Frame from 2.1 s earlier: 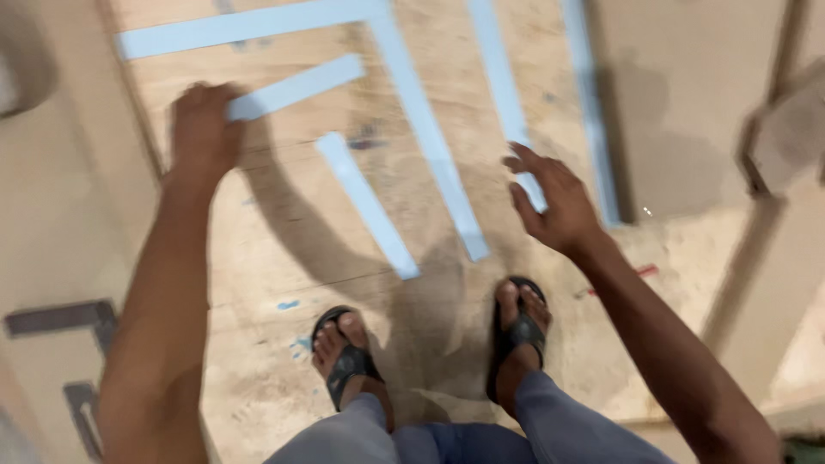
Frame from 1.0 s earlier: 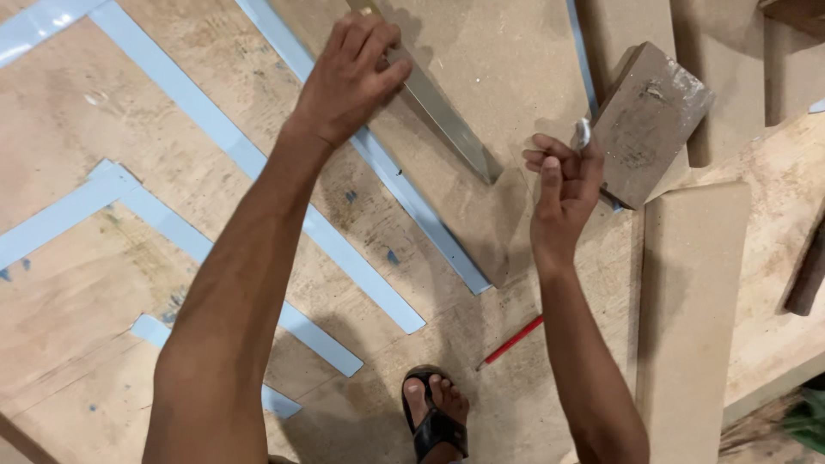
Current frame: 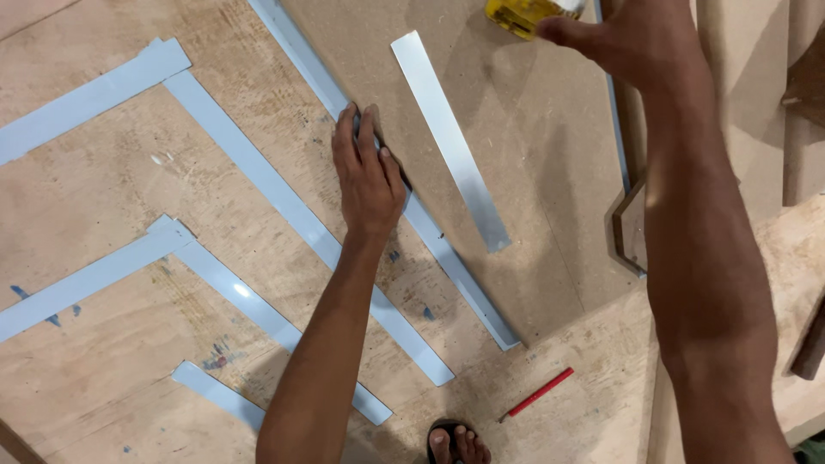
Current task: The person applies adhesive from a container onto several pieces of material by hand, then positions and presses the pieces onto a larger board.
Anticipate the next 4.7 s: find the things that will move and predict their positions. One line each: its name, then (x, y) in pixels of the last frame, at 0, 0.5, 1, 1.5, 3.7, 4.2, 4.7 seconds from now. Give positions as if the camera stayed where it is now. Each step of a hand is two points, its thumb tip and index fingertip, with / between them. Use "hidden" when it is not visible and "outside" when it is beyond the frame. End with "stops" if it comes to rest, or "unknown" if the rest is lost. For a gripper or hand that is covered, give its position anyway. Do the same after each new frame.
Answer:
left hand: (380, 153)/(369, 113) (406, 153)/(393, 114) (381, 97)/(371, 47) (376, 89)/(383, 41) unknown

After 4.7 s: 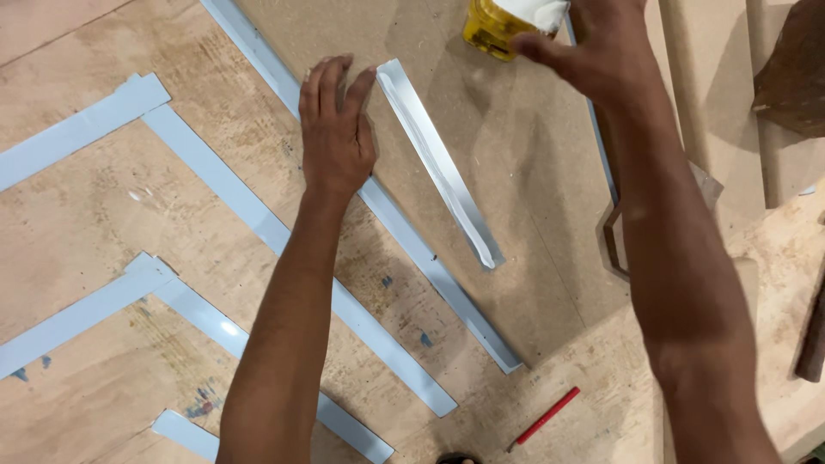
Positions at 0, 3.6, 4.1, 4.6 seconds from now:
light blue laminate strip with a silvery back: (441, 165) (441, 165) (442, 189) (436, 198)
left hand: (356, 114)/(371, 72) (358, 127)/(351, 145) unknown
right hand: (515, 55)/outside (481, 276)/(517, 229) (461, 289)/(513, 234) (458, 279)/(508, 231)

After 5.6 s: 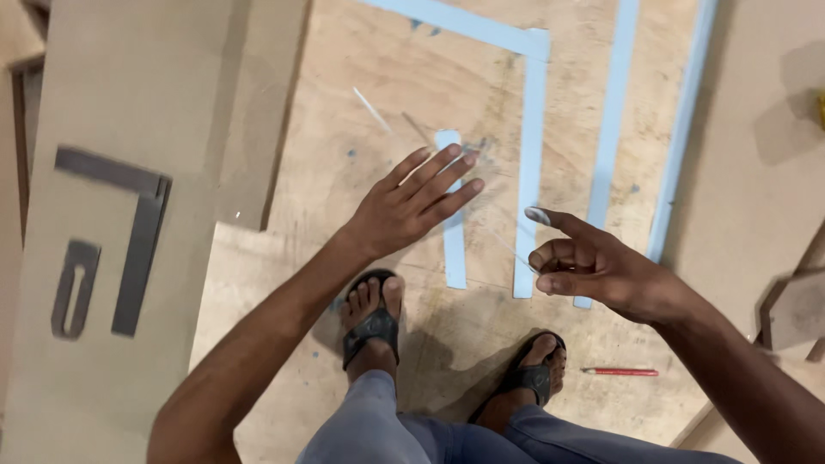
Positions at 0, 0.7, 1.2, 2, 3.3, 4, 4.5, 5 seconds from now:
light blue laminate strip with a silvery back: (445, 184) (403, 197) (212, 307) (250, 335) (225, 313) (243, 275) (245, 262) (214, 280)
left hand: (448, 191)/(480, 178) (381, 185)/(408, 154) (242, 313)/(188, 269) (273, 316)/(224, 293) (251, 315)/(197, 281) (180, 256)/(186, 183) (178, 256)/(223, 187) (160, 291)/(209, 228)
right hand: (541, 284)/(529, 213) (517, 233)/(490, 174) (379, 94)/(348, 101) (464, 118)/(399, 102) (388, 106)/(383, 100) (394, 105)/(339, 111) (411, 110)/(391, 87) (426, 82)/(389, 72)

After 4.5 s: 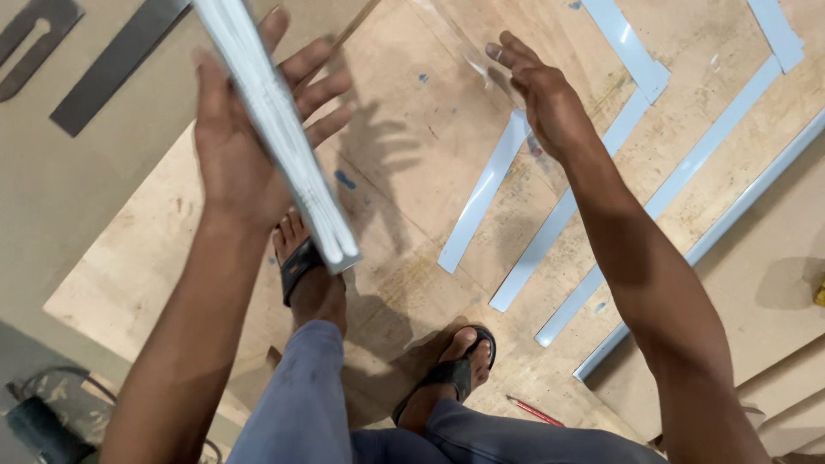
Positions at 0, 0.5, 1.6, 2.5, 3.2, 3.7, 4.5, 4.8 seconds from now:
light blue laminate strip with a silvery back: (271, 119) (220, 125) (391, 55) (502, 48) (494, 46) (483, 38) (643, 57) (628, 68)
left hand: (191, 64)/(280, 20) (148, 93)/(238, 58) outside (517, 85)/(559, 44) (518, 98)/(551, 70) (516, 111)/(540, 82) (462, 41)/outside (357, 158)/(330, 104)
right hand: (514, 67)/(500, 32) (523, 52)/(494, 19) (672, 120)/(671, 48) (567, 149)/(698, 115) (534, 126)/(613, 68) (524, 126)/(579, 70) (598, 142)/(694, 120) (585, 137)/(679, 105)

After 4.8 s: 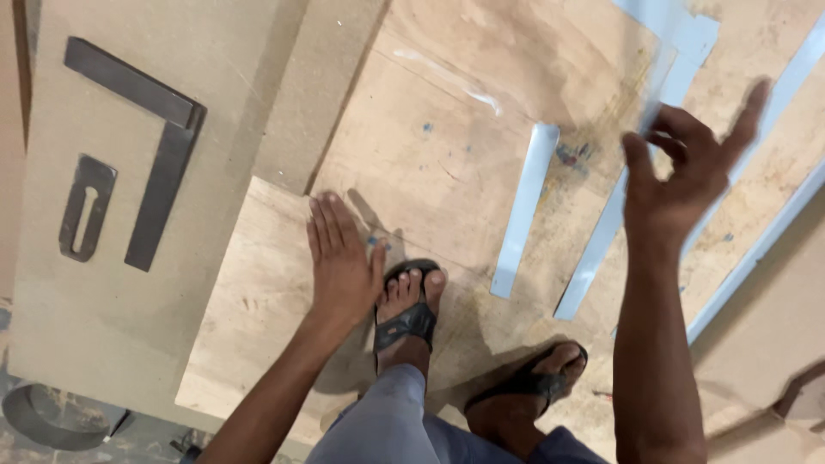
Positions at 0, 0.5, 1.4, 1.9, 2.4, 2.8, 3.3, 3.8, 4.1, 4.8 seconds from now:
light blue laminate strip with a silvery back: (661, 62) (527, 63) (464, 82) (464, 81) (460, 82) (459, 82) (463, 82) stops
left hand: (384, 226)/(343, 184) (407, 92)/(378, 35) (389, 88)/(381, 38) (393, 88)/(381, 38) (391, 88)/(376, 41) (388, 90)/(381, 47) stops
right hand: (623, 143)/(737, 105) (565, 145)/(655, 91) (516, 136)/(562, 66) (515, 135)/(558, 65) (509, 133)/(549, 64) (508, 132)/(547, 63) (508, 128)/(559, 69) (507, 131)/(564, 74) stops

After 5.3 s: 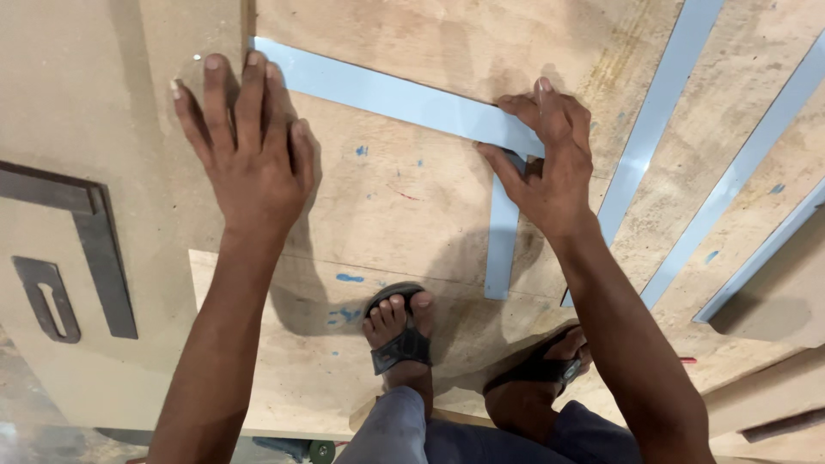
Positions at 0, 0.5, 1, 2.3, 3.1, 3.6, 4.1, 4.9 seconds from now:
left hand: (287, 123)/(271, 71) (282, 127)/(269, 74) (280, 126)/(267, 73) (281, 127)/(267, 72) (440, 155)/(425, 91) (345, 122)/(298, 62) (381, 138)/(366, 83) (368, 131)/(351, 72)
right hand: (479, 139)/(542, 79) (541, 124)/(611, 89) (530, 123)/(594, 79) (537, 115)/(596, 77) (573, 117)/(618, 76) (569, 118)/(622, 78) (485, 151)/(506, 104) (429, 167)/(471, 107)

